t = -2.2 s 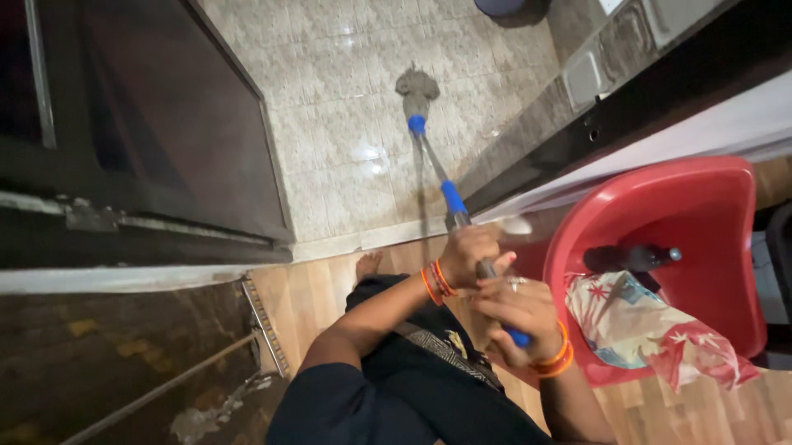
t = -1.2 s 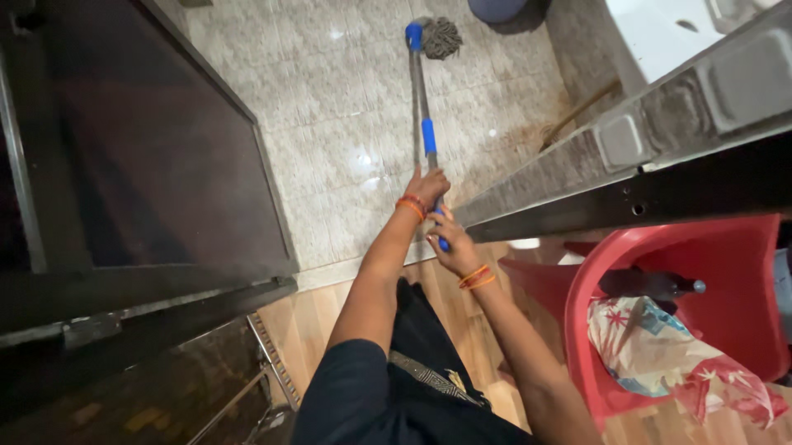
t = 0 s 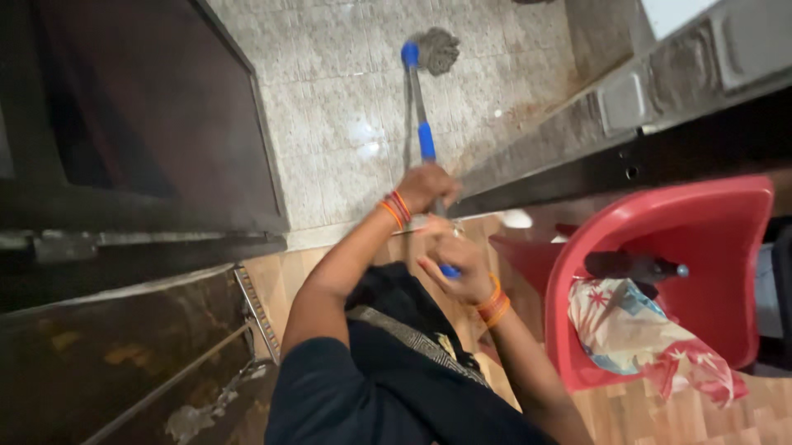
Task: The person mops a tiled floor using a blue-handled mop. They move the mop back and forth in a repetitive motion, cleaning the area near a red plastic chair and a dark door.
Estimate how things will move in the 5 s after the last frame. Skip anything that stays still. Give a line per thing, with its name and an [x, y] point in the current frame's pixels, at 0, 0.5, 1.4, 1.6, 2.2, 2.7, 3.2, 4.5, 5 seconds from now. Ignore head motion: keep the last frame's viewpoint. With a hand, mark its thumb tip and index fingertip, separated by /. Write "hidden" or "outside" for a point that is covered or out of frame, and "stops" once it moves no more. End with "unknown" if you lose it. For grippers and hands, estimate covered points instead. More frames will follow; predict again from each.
blue-handled string mop: [426, 141] [402, 134] [433, 228] [404, 150] [426, 165] [459, 274] [428, 163] [471, 267] [442, 92]
left hand: [448, 195]/[446, 196] [420, 192]/[415, 190] [480, 269]/[461, 277] [438, 201]/[429, 205] [452, 223]/[444, 217] [508, 311]/[482, 321] [469, 206]/[448, 219] [511, 312]/[483, 319] [467, 148]/[459, 136]
right hand: [419, 260]/[435, 264] [393, 266]/[397, 253] [470, 400]/[483, 401] [412, 273]/[428, 274] [430, 288]/[428, 268] outside/[481, 441] [437, 282]/[444, 283] outside [420, 197]/[426, 202]

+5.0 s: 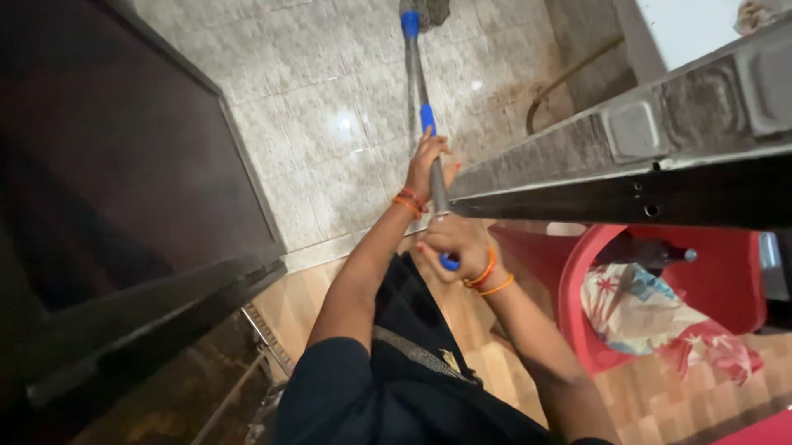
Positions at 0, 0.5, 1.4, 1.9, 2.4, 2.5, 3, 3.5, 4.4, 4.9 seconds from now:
blue-handled string mop: [427, 120] [476, 187] [450, 330] [386, 173] [393, 212] [413, 252] [500, 390] [434, 263] [515, 365] [464, 309]
left hand: [458, 165]/[447, 154] [475, 232]/[468, 228] [459, 337]/[441, 344] [406, 204]/[399, 204] [403, 237]/[407, 232] [429, 272]/[428, 267] [567, 411]/[534, 410] [480, 283]/[469, 284] [575, 393]/[551, 385] [505, 328]/[490, 330]
right hand: [422, 246]/[429, 251] [406, 314]/[416, 318] outside [392, 308]/[403, 308] [413, 380]/[424, 373] [443, 437]/[453, 423] outside outside outside outside

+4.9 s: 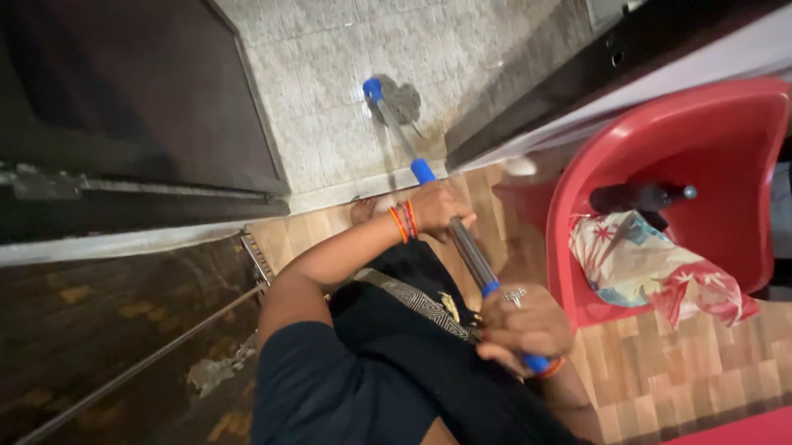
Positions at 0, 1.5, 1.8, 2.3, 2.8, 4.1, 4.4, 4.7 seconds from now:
blue-handled string mop: [422, 172] [441, 183] [433, 98] [410, 57] [439, 194] [398, 102] [423, 193] [423, 192]
left hand: [471, 219]/[456, 221] [499, 251]/[469, 255] [486, 162]/[464, 167] [421, 119]/[427, 117] [485, 251]/[473, 249] [413, 168]/[416, 166] [466, 241]/[450, 243] [474, 239]/[455, 245]
right hand: [473, 348]/[489, 338] [485, 369]/[471, 338] [466, 225]/[454, 211] [415, 189]/[414, 170] [470, 351]/[452, 347] [405, 252]/[403, 211] [450, 346]/[427, 339] [462, 351]/[443, 338]

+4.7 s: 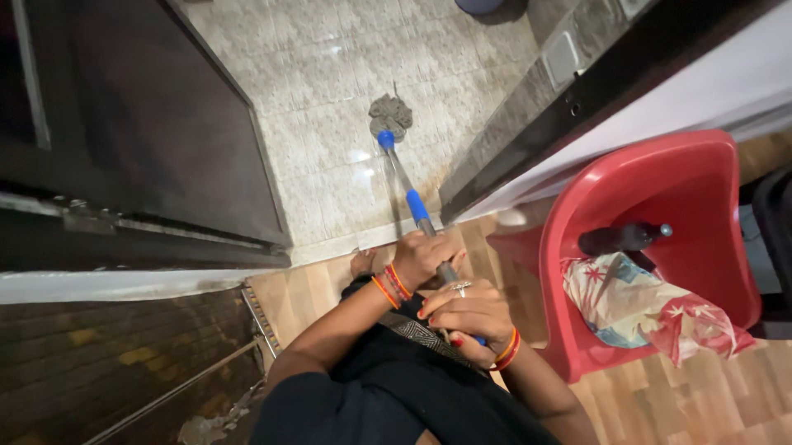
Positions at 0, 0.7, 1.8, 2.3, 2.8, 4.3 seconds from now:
blue-handled string mop: [416, 205] [368, 86] [386, 151] [339, 102] [389, 198] [420, 170]
left hand: [463, 252]/[447, 259] [374, 133]/[376, 137] [411, 189]/[413, 183] [348, 142]/[363, 129] [431, 230]/[422, 222] [477, 240]/[474, 229]
right hand: [450, 332]/[434, 324] [388, 222]/[387, 183] [404, 263]/[413, 266] [350, 214]/[351, 205] [434, 330]/[447, 322] [444, 277]/[452, 283]

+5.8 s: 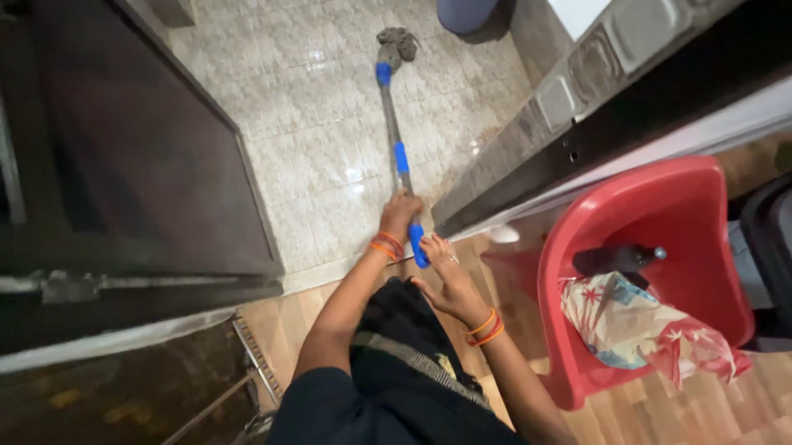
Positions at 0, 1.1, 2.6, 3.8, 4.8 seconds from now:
blue-handled string mop: [401, 158] [410, 133] [408, 147] [428, 151] [266, 312]
left hand: [415, 208]/[418, 207] [446, 185]/[431, 193] [426, 213]/[425, 188] [431, 215]/[429, 211] outside
right hand: [413, 279]/[418, 243] [412, 219]/[409, 212] [417, 229]/[422, 229] [412, 213]/[407, 194] [291, 332]/[280, 331]

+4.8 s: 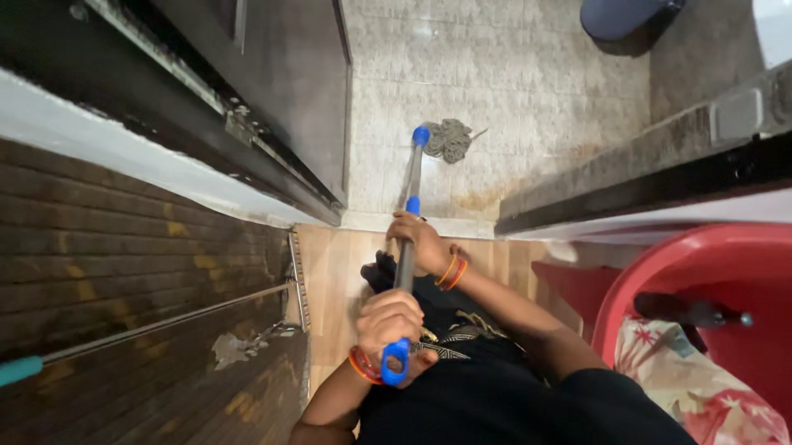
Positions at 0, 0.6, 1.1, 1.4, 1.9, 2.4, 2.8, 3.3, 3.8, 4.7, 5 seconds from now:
blue-handled string mop: [412, 206] [481, 84] [475, 100] [461, 151] [497, 138] [541, 38] [508, 73] [421, 136] [454, 61] [455, 116] [416, 164]
left hand: [440, 353]/[412, 339] [486, 157]/[487, 154] [475, 185]/[476, 177] [442, 238]/[426, 243] [526, 270]/[500, 243] [563, 87]/[555, 94] [496, 156]/[493, 153] [408, 243]/[399, 241] [468, 128]/[462, 133] [448, 203]/[442, 205] [402, 270]/[393, 274]
right hand: [397, 241]/[390, 235] [464, 150]/[460, 119] [461, 177]/[457, 149] [405, 208]/[419, 208] [448, 199]/[466, 205] [498, 85]/[502, 82] [476, 157]/[484, 116] [383, 188]/[378, 178] [426, 114]/[423, 106] [421, 182]/[424, 140] [382, 236]/[367, 220]

